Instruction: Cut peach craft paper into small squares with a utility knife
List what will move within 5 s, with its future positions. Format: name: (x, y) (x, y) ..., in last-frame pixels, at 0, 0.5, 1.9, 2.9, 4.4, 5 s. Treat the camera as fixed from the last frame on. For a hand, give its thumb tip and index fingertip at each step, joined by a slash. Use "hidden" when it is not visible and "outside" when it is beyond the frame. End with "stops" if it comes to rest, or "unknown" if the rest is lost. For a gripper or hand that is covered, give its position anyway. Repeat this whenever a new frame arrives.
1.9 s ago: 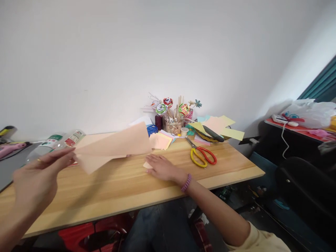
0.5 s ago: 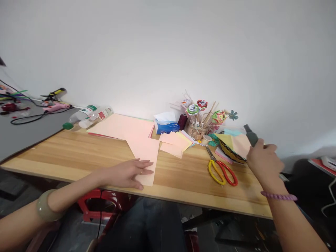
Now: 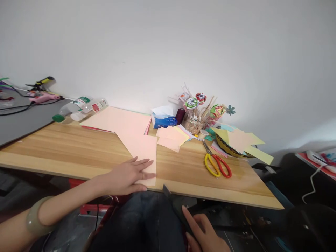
large peach paper sheet: (143, 153) (143, 153) (140, 143) (157, 167) (143, 156) (146, 156)
dark green utility knife: (177, 208) (169, 213) hidden (207, 171) stops
left hand: (145, 190)/(156, 175) (149, 179)/(155, 175) (109, 119)/(117, 123) (112, 124)/(109, 121) (125, 161)/(129, 150) (128, 159)/(125, 161)
right hand: (189, 235)/(180, 207) (181, 237)/(169, 210) (156, 135)/(154, 134) (189, 152)/(191, 162) (150, 163)/(153, 146) (151, 156)/(156, 156)

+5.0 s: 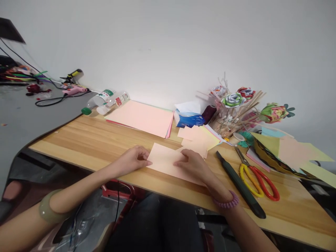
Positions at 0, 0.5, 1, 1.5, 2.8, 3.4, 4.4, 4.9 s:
large peach paper sheet: (171, 161) (169, 160) (183, 160) (182, 159) (182, 157) (182, 158) (184, 158) (180, 161)
left hand: (153, 163)/(148, 164) (153, 162)/(144, 164) (152, 162)/(147, 163) (151, 161)/(147, 162) (151, 162)/(146, 161) (147, 178)/(155, 169) (145, 176)/(153, 166) (147, 180)/(154, 168)
right hand: (176, 162)/(182, 162) (176, 160)/(180, 160) (164, 189)/(156, 171) (163, 193)/(157, 169) (160, 193)/(155, 170) (160, 193)/(154, 169) (159, 195)/(154, 171) (201, 202)/(195, 177)

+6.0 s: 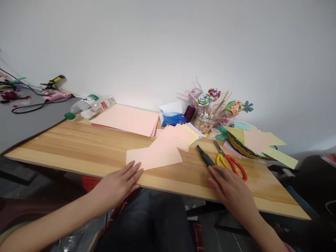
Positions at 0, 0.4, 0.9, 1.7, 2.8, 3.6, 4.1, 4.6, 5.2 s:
large peach paper sheet: (159, 153) (159, 157) (161, 162) (163, 156) (145, 149) stops
dark green utility knife: (210, 164) (213, 164) (215, 163) (223, 170) hidden (174, 209) stops
left hand: (137, 184)/(143, 171) (140, 175)/(157, 179) (164, 159)/(161, 145) (154, 151)/(150, 152) (150, 187)/(159, 172) (151, 184)/(160, 171) (151, 184)/(160, 170) (152, 181)/(159, 172) (150, 179)/(159, 172)
right hand: (210, 179)/(208, 168) (211, 168)/(214, 160) (213, 171)/(217, 163) (218, 179)/(222, 171) unknown

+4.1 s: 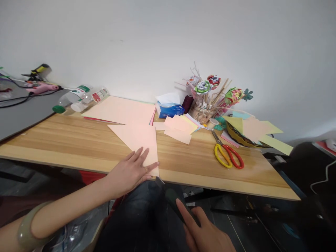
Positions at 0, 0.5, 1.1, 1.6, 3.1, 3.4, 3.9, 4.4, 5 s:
large peach paper sheet: (141, 141) (141, 141) (140, 141) (140, 141) (140, 140) (140, 140) (141, 140) (143, 147) (143, 149)
dark green utility knife: (173, 199) (172, 199) (174, 198) (172, 193) (170, 184) (170, 182) (169, 178) (169, 175) (168, 174)
left hand: (150, 176)/(158, 162) (151, 173)/(157, 163) (149, 171)/(157, 164) (149, 171)/(157, 163) (148, 170)/(154, 157) (148, 169)/(154, 157) (148, 168)/(154, 158) (152, 150)/(152, 149) (154, 147)/(158, 137)
right hand: (193, 224)/(176, 200) (193, 225)/(176, 200) (193, 224)/(177, 199) (191, 219)/(177, 195) (182, 203)/(173, 181) (182, 203)/(174, 182) (180, 196)/(171, 176) (181, 194)/(171, 175) (178, 189)/(170, 172)

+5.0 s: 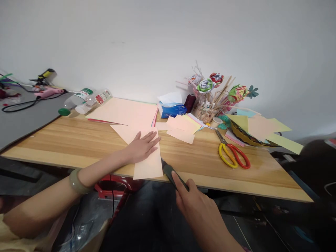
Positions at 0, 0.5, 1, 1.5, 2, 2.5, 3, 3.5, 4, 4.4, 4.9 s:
large peach paper sheet: (146, 150) (146, 149) (147, 149) (147, 149) (146, 149) (146, 148) (146, 152) (146, 155) (146, 159) (142, 162) (143, 162)
dark green utility knife: (172, 175) (171, 173) (170, 165) (168, 160) (168, 154) (167, 150) (165, 146) (165, 142) (165, 149) (165, 153) (165, 150)
right hand: (182, 190)/(174, 173) (184, 190)/(174, 172) (179, 182)/(172, 165) (177, 174)/(171, 158) (175, 167)/(170, 152) (173, 163)/(169, 149) (171, 156)/(168, 144) (169, 152)/(167, 140) (171, 160)/(167, 147) (171, 166)/(167, 151) (170, 161)/(166, 148)

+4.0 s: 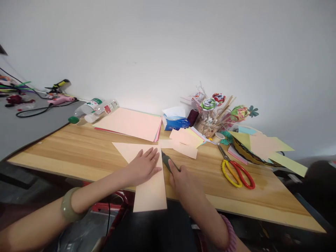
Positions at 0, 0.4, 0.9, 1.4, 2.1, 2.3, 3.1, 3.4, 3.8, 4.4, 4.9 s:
large peach paper sheet: (148, 172) (144, 174) (145, 175) (145, 175) (143, 170) (146, 166) (152, 163) (148, 162) (151, 161) (149, 160) (152, 162)
dark green utility knife: (168, 162) (168, 166) (168, 163) (173, 151) (179, 146) stops
peach paper offcut strip: hidden hidden hidden hidden hidden hidden (272, 144) (274, 146) (277, 149) stops
left hand: (161, 165)/(160, 154) (157, 157)/(160, 151) (157, 158)/(160, 151) (155, 155)/(158, 145) (151, 144)/(151, 145) (151, 140)/(151, 141) (148, 146)/(147, 146) (135, 153)/(138, 151) (146, 159)/(151, 156) (152, 178)/(156, 164) (146, 178)/(160, 177)
right hand: (174, 174)/(170, 160) (174, 181)/(170, 165) (173, 176)/(169, 161) (177, 161)/(175, 150) (171, 159)/(169, 147) (167, 164)/(167, 149) (261, 156)/(257, 149) unknown

